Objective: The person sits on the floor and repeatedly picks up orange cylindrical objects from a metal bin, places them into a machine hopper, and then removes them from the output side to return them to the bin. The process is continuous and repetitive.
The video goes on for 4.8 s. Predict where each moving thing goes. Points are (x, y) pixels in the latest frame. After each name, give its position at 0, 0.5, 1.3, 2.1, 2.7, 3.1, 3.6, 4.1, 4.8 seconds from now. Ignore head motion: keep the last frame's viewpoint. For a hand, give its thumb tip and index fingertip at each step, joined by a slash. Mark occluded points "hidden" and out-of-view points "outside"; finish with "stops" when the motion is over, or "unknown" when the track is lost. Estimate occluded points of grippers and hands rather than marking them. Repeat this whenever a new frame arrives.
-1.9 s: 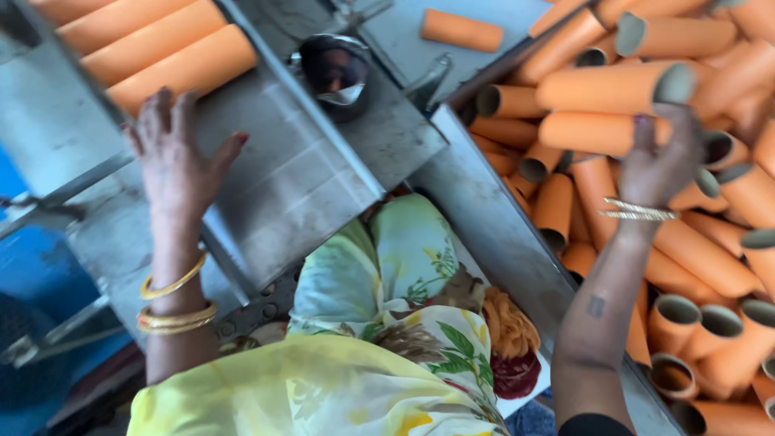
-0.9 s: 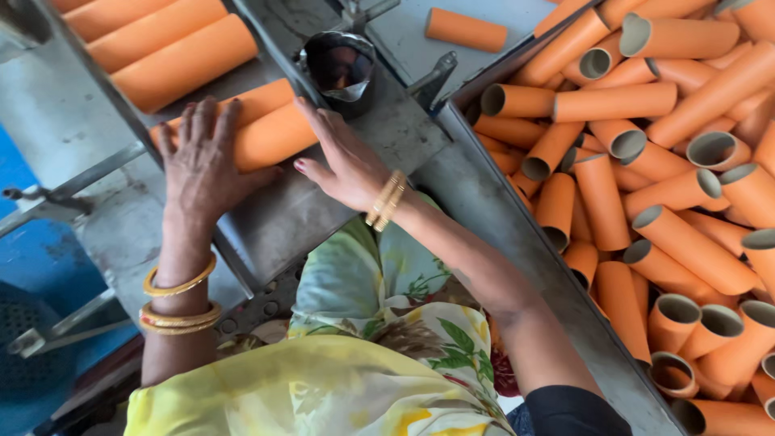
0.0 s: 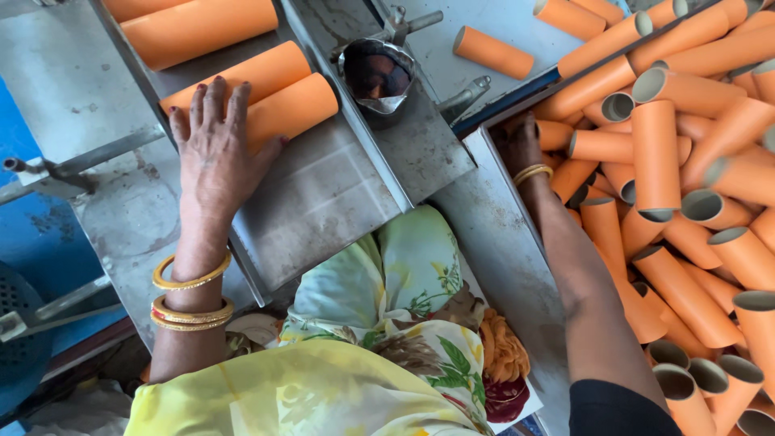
orange cardboard tube: (236, 82) (232, 73) outside outside outside outside hidden hidden hidden
orange cardboard tube: (266, 117) (261, 106) (209, 31) (209, 31) (209, 31) (209, 31) hidden hidden hidden
orange cardboard tube: hidden (584, 124) (224, 122) (260, 82) (314, 22) stops
orange cardboard tube: hidden (579, 164) (258, 173) (286, 113) (309, 112) (398, 62) stops
orange cardboard tube: hidden hidden hidden hidden (666, 197) (530, 210) (264, 83) (274, 82) (363, 79)
orange cardboard tube: hidden hidden hidden hidden hidden hidden (610, 208) (664, 197) (289, 124)
left hand: (281, 142)/(240, 86) (275, 136)/(232, 81) (297, 180)/(244, 90) (283, 146)/(250, 85) (349, 188)/(333, 102) (424, 229)/(451, 164) (232, 128)/(224, 86) (294, 130)/(266, 67) (283, 155)/(287, 97)
right hand: (500, 141)/(504, 124) (638, 146)/(649, 145) (317, 116)/(313, 103) (581, 191)/(594, 171) (648, 208)/(662, 211) (518, 243)/(526, 233) (593, 225)/(607, 203) (667, 220)/(684, 227) (592, 274)/(621, 251)

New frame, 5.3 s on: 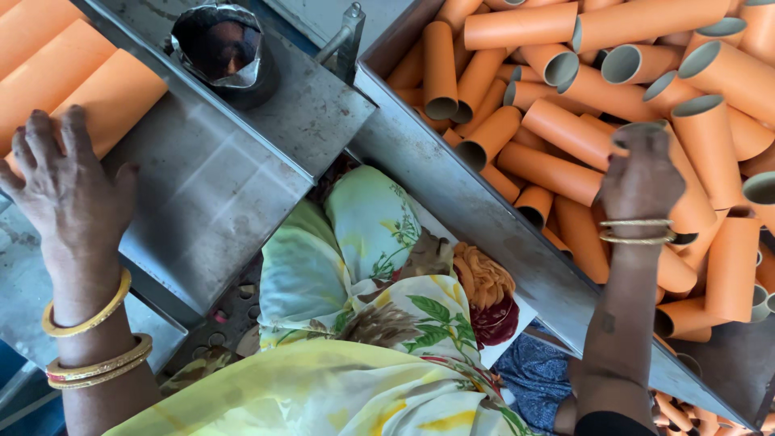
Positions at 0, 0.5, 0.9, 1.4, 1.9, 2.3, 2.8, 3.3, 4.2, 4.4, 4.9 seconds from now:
orange cardboard tube: (94, 115) (102, 53) (102, 53) (102, 53) (102, 53) (102, 53) (102, 53) (102, 53) hidden hidden hidden
orange cardboard tube: (672, 176) (439, 218) (158, 134) (108, 110) outside stops
orange cardboard tube: hidden (660, 186) (656, 190) (667, 174) (481, 253) (246, 135) (89, 109) (64, 122) outside stops
orange cardboard tube: hidden hidden hidden hidden hidden hidden hidden outside (60, 112) (38, 108) (30, 88)
orange cardboard tube: hidden hidden hidden hidden hidden hidden hidden hidden (115, 123) (105, 128) (85, 111)
orange cardboard tube: hidden hidden hidden hidden (550, 170) (550, 170) (560, 158) (404, 61) (145, 157) (142, 156) (130, 135)
left hand: (130, 174)/(74, 127) (397, 275)/(400, 177) (171, 179)/(134, 103) (116, 165)/(58, 113) (401, 272)/(418, 191) (229, 193)/(197, 123) (83, 168)/(40, 131) (46, 130)/outside (137, 192)/(42, 123) (145, 193)/(51, 129) (136, 169)/(45, 117)
right hand: (614, 155)/(618, 139) (479, 249)/(488, 237) (591, 165)/(618, 135) (682, 176)/(678, 163) (576, 227)/(589, 227) (605, 188)/(627, 149) (615, 147)/(617, 141) (460, 32)/(471, 21) (159, 91)/(131, 66) (171, 88)/(130, 61) (441, 93)/(450, 63)

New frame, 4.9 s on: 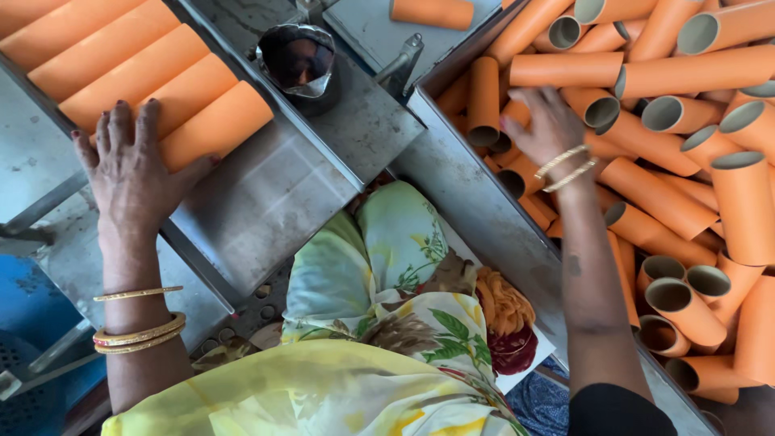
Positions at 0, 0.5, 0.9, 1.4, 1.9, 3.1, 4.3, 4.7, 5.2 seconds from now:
orange cardboard tube: (136, 79) (98, 41) (98, 41) (98, 41) (98, 41) (98, 41) (98, 41) (98, 41) hidden
orange cardboard tube: (176, 103) (172, 96) (116, 67) stops
orange cardboard tube: (212, 130) (210, 123) (147, 100) stops
orange cardboard tube: hidden (543, 157) (590, 143) (360, 190) (175, 144) (184, 142) (203, 84) stops
orange cardboard tube: hidden hidden hidden hidden hidden (519, 104) (216, 149) (190, 125) (183, 111)
left hand: (216, 161)/(150, 107) (206, 158)/(155, 114) (313, 180)/(288, 113) (335, 202)/(344, 139) (193, 162)/(156, 112) (201, 169)/(167, 122) (247, 176)/(222, 110) (199, 168)/(160, 117) (207, 161)/(160, 112)
right hand: (500, 123)/(512, 96) (513, 179)/(518, 159) (611, 153)/(603, 125) (482, 144)/(478, 117) (509, 111)/(501, 83) (492, 130)/(492, 115) (508, 138)/(510, 116) (485, 138)/(484, 124) (599, 138)/(624, 113)

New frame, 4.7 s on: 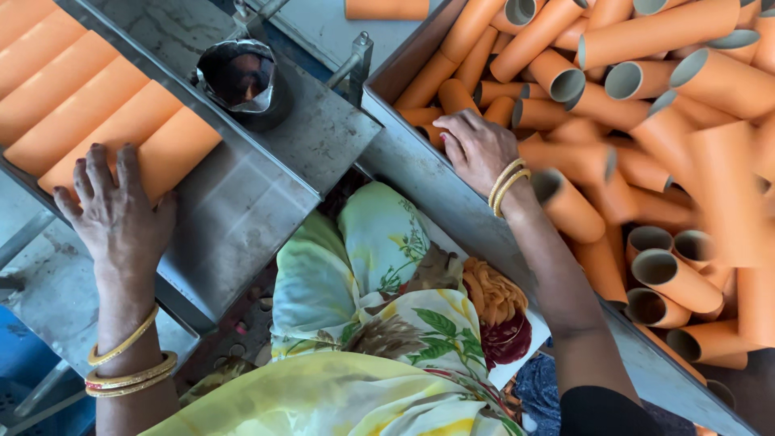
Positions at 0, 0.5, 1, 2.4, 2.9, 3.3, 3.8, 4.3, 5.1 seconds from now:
orange cardboard tube: (160, 160) (151, 147) (79, 114) stops
orange cardboard tube: hidden (555, 124) (560, 124) (134, 137) (104, 134) (60, 121) stops
orange cardboard tube: hidden hidden hidden hidden hidden hidden (147, 164) (143, 165) (117, 132)
orange cardboard tube: hidden hidden hidden (638, 147) (494, 155) (374, 162) (219, 171) (212, 169) (169, 157)
left hand: (171, 201)/(123, 157) (178, 194)/(122, 152) (253, 205)/(220, 150) (163, 200)/(125, 167) (148, 178)/(95, 150) (131, 177)/(91, 158) (190, 235)/(108, 169) (207, 224)/(138, 162) (176, 194)/(120, 156)
right hand: (448, 135)/(444, 122) (570, 119)/(590, 90) (576, 129)/(581, 101) (623, 203)/(608, 172) unknown

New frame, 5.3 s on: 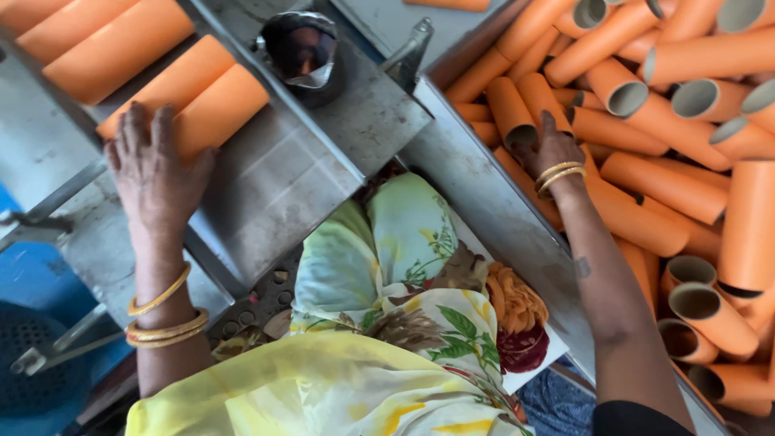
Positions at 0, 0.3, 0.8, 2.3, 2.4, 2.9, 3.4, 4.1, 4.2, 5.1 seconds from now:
orange cardboard tube: (167, 87) (135, 82) hidden hidden hidden hidden hidden hidden hidden hidden
orange cardboard tube: (208, 115) (195, 101) (138, 35) (138, 35) (138, 35) (138, 35) hidden hidden hidden hidden
orange cardboard tube: (545, 107) (555, 98) outside (176, 84) (175, 82) (168, 49) (168, 49) hidden hidden hidden
orange cardboard tube: (511, 115) (514, 110) (479, 72) (212, 113) (211, 111) (205, 16) (205, 16) (205, 16) (205, 16) hidden
orange cardboard tube: hidden hidden hidden (575, 159) (580, 161) (471, 207) (202, 108) (125, 51) stops
orange cardboard tube: hidden hidden hidden hidden hidden hidden hidden (585, 188) (497, 206) (194, 114)
left hand: (214, 153)/(167, 111) (206, 150)/(150, 108) (170, 124)/(125, 101) (212, 155)/(165, 109) (211, 152)/(165, 108) (402, 237)/(412, 156) (205, 155)/(175, 102) (336, 200)/(312, 125) (389, 237)/(383, 156) (215, 154)/(164, 104)
right hand: (522, 145)/(550, 110) (554, 124)/(553, 110) (550, 64)/(567, 58) (572, 186)/(575, 163) (587, 184)/(589, 161) (581, 205)/(568, 197) (560, 234)/(567, 207) (637, 223)/(634, 196) (571, 258)/(570, 212) (551, 105)/(572, 90)

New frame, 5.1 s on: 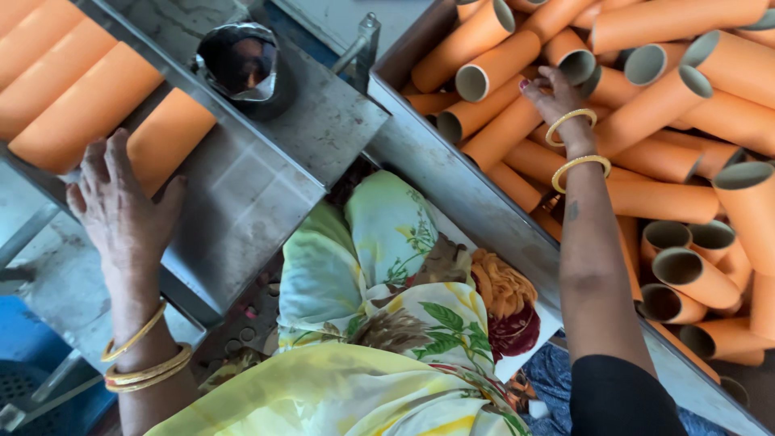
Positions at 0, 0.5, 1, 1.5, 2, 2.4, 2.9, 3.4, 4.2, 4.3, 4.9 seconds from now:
orange cardboard tube: (160, 145) (151, 134) (153, 129) (125, 129) (83, 99) (83, 99) (83, 99) (83, 99) hidden hidden hidden
orange cardboard tube: (484, 107) (488, 110) (498, 116) (521, 95) (270, 134) (144, 167) (137, 122) (139, 117) (148, 83) (148, 83) hidden
orange cardboard tube: (503, 131) (506, 144) (520, 152) (533, 152) (187, 272) (125, 241) (170, 154) (172, 153) (181, 133) stops
orange cardboard tube: hidden hidden hidden hidden hidden hidden hidden (538, 119) (259, 158) (203, 142) (165, 132)
orange cardboard tube: hidden hidden hidden hidden hidden hidden hidden hidden (623, 164) (623, 164) (620, 145)
orange cardboard tube: hidden hidden hidden hidden hidden hidden (601, 210) (601, 210) (601, 210) (601, 210) (588, 198)
left hand: (182, 186)/(121, 143) (173, 178)/(104, 136) (181, 176)/(117, 140) (170, 176)/(104, 140) (142, 201)/(90, 165) (219, 220)/(142, 153) (189, 183)/(122, 147) (175, 195)/(125, 161) (248, 202)/(222, 138) (205, 192)/(167, 132) (173, 176)/(135, 145)
right hand: (522, 87)/(541, 69) (520, 93)/(526, 76) (541, 101)/(541, 105) (557, 94)/(572, 95) (353, 84)/(360, 90) (199, 155)/(190, 107) (506, 131)/(508, 94) (527, 143)/(536, 95) (577, 184)/(625, 139) (628, 196)/(688, 157) (646, 169)/(665, 161)

